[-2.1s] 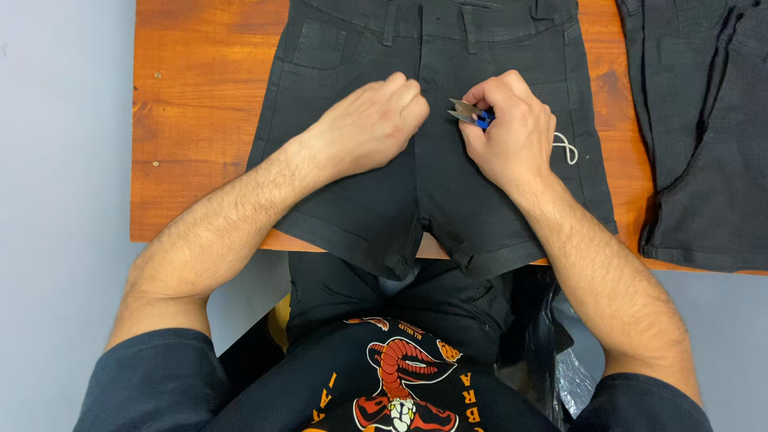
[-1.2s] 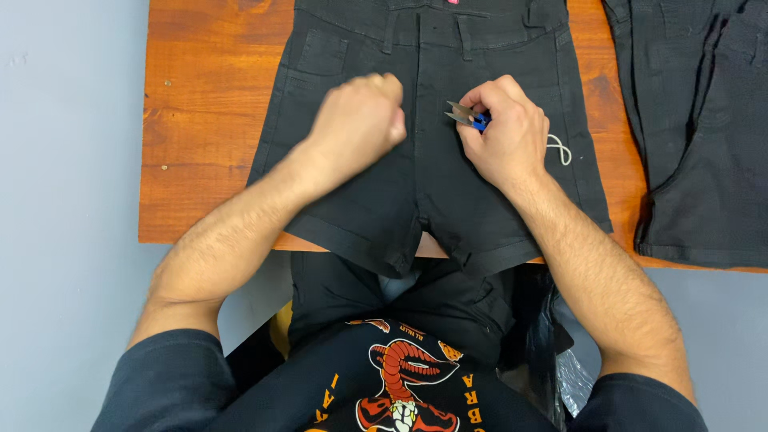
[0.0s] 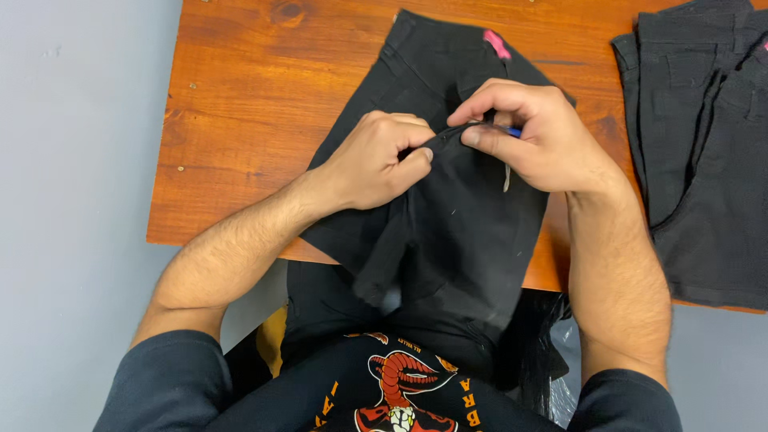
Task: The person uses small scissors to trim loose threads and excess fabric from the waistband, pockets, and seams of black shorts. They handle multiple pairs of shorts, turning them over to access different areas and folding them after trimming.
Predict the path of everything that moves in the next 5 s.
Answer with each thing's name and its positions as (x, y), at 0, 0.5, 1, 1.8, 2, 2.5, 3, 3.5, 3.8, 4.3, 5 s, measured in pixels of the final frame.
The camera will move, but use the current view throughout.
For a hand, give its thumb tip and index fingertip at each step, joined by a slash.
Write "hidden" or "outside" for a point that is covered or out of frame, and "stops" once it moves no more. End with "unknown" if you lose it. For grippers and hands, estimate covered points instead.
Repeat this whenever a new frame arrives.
blue thread snips with cord: (509, 131) (509, 144) (496, 171) (481, 160) (479, 163) (485, 163) (501, 172) (529, 140) (504, 168) (495, 166) (482, 165)
black shorts: (444, 180) (438, 183) (437, 197) (437, 215) (437, 215) (438, 215) (439, 207) stops
left hand: (425, 152)/(399, 164) (425, 156)/(424, 165) (442, 168)/(424, 182) (431, 164)/(410, 181) (431, 164)/(408, 180) (429, 164)/(413, 185) (435, 164)/(424, 181) (436, 170)/(421, 183) (441, 168)/(425, 180) (441, 170)/(424, 184) (437, 161)/(443, 183)
right hand: (463, 135)/(452, 123) (462, 132)/(482, 131) (463, 151)/(460, 158) (463, 167)/(465, 148) (461, 169)/(463, 153) (464, 165)/(465, 156) (460, 165)/(464, 160) (491, 147)/(497, 152) (465, 165)/(465, 161) (484, 147)/(491, 156) (472, 164)/(478, 165)

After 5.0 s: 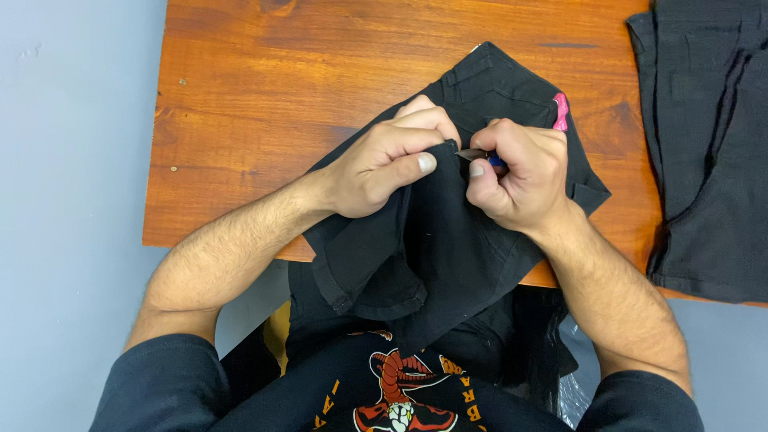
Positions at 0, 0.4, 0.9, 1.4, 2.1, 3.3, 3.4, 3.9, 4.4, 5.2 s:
blue thread snips with cord: (484, 157) (477, 161) (476, 162) (476, 166) (481, 167) (495, 159) (514, 138) (559, 212) (634, 256) outside
black shorts: (444, 204) (443, 207) (442, 206) (442, 207) (444, 209) (444, 210) (447, 216) (436, 203) (464, 218) (507, 273)
left hand: (434, 157)/(442, 178) (432, 165)/(428, 186) (434, 167)/(418, 187) (432, 171)/(421, 190) (432, 173)/(426, 195) (435, 188)/(416, 195) (445, 193)/(413, 197) (405, 90)/(408, 101) (404, 181)/(398, 168) (228, 228)/(224, 215)
right hand: (472, 157)/(479, 157) (467, 161)/(474, 158) (467, 163)/(478, 160) (464, 167)/(476, 161) (466, 167)/(478, 163) (484, 158)/(476, 165) (501, 133)/(491, 139) (529, 196)/(567, 229) (541, 229)/(583, 253) outside

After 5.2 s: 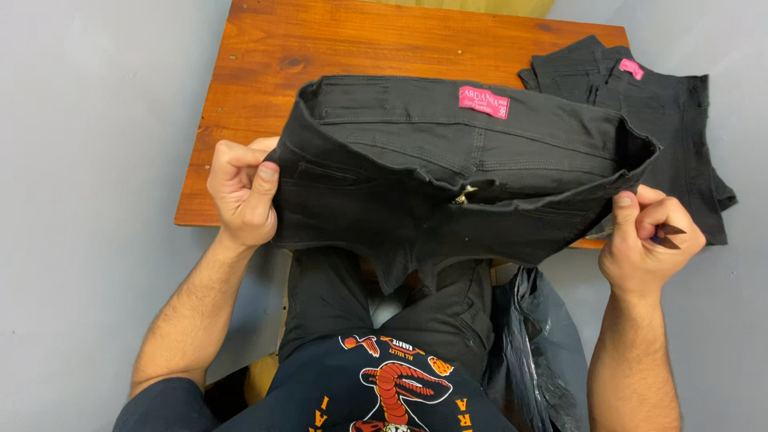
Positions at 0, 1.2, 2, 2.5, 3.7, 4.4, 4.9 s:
blue thread snips with cord: (667, 235) hidden (463, 138) (454, 150) (436, 143) (433, 142) (446, 135)
black shorts: (456, 192) (427, 196) (427, 175) (421, 178) (422, 173) (423, 173) (423, 182)
left hand: (269, 167)/(264, 166) (374, 139)/(386, 138) (406, 127)/(420, 127) (411, 135)/(413, 141) (404, 130)/(413, 137) (408, 140)/(419, 143) (403, 145)/(415, 142)
right hand: (628, 189)/(648, 240) (407, 133)/(436, 139) (422, 121)/(456, 140) (419, 130)/(447, 150) (430, 143)/(435, 147) (425, 142)/(428, 146) (421, 144)/(427, 133)

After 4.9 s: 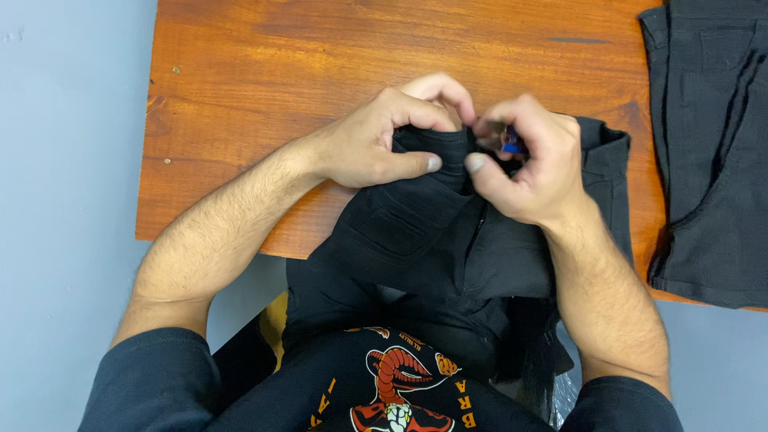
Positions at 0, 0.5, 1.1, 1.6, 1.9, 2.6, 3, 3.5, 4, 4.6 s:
blue thread snips with cord: (508, 143) (561, 123) (523, 154) (507, 146) (506, 135) (505, 143) (521, 151) (480, 194) (495, 134) (499, 137)
black shorts: (462, 218) (456, 204) (458, 210) (456, 210) (455, 210) (457, 211) (456, 211) (449, 211) (453, 206) (454, 207)
left hand: (440, 164)/(458, 157) (409, 126)/(448, 110) (442, 123)/(452, 126) (444, 127)/(453, 123) (443, 125)/(459, 119) (443, 129)/(461, 121) (442, 116)/(455, 108) (429, 93)/(438, 79) (438, 101)/(450, 87) (439, 106)/(451, 93)
right hand: (467, 154)/(478, 132) (503, 102)/(528, 125) (493, 157)/(510, 116) (474, 163)/(511, 112) (476, 156)/(499, 114) (482, 142)/(505, 122) (470, 159)/(505, 109) (444, 177)/(432, 154) (471, 138)/(486, 116) (474, 132)/(486, 121)

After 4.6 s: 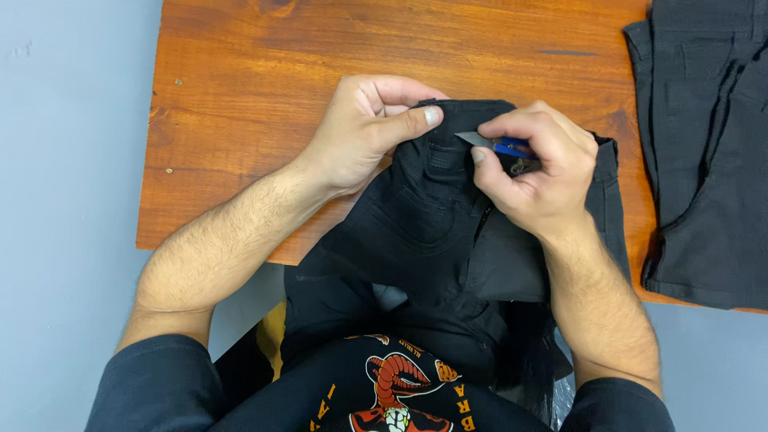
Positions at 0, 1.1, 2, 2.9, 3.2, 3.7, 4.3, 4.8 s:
blue thread snips with cord: (498, 145) (642, 212) outside (489, 237) (485, 188) (482, 164) (399, 178) (301, 150)
black shorts: (456, 214) (448, 212) outside (461, 201) (461, 159) (470, 134) (477, 156) (534, 196)
black shorts: (720, 210) (720, 210) (720, 210) (720, 210) (720, 210) (720, 210) outside outside
stack of black shorts: (677, 96) (677, 96) (677, 96) (677, 96) (677, 96) (677, 96) (712, 46) (697, 150)
left hand: (440, 116)/(452, 103) (356, 168)/(327, 72) outside/(404, 410) (436, 141)/(422, 69) (449, 171)/(452, 113) (473, 184)/(476, 133) (431, 201)/(419, 150) (477, 198)/(479, 146)
right hand: (474, 141)/(486, 130) (603, 198)/(629, 233) outside (524, 158)/(538, 149) (472, 188)/(492, 192) (470, 181)/(491, 174) (702, 158)/(765, 146) outside

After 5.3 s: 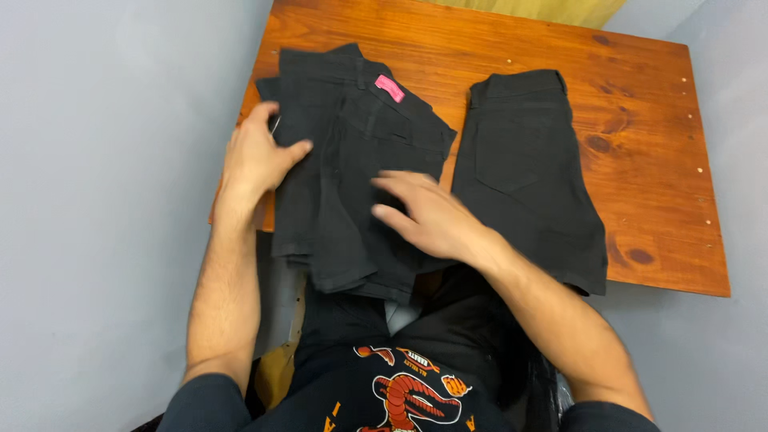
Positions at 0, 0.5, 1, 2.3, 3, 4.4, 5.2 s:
blue thread snips with cord: (274, 124) (320, 165) (316, 109) hidden hidden (335, 148) (335, 148)
black shorts: (528, 174) (639, 152) outside (691, 344) stops
black shorts: (378, 180) (361, 187) (365, 164) (394, 242) (461, 186) (466, 212) (460, 219)
stack of black shorts: (306, 126) (301, 106) (326, 58) (298, 131) stops
left hand: (311, 145)/(277, 105) (347, 181)/(325, 136) (336, 148)/(330, 94) (405, 203)/(398, 195) (334, 90)/(310, 122) (431, 109)/(399, 125) (476, 195)/(492, 167)
right hand: (380, 208)/(378, 177) (573, 197)/(612, 152) (738, 193)/outside (458, 196)/(460, 172) (672, 61)/(706, 61) (580, 125)/(596, 162) (528, 152)/(525, 159)

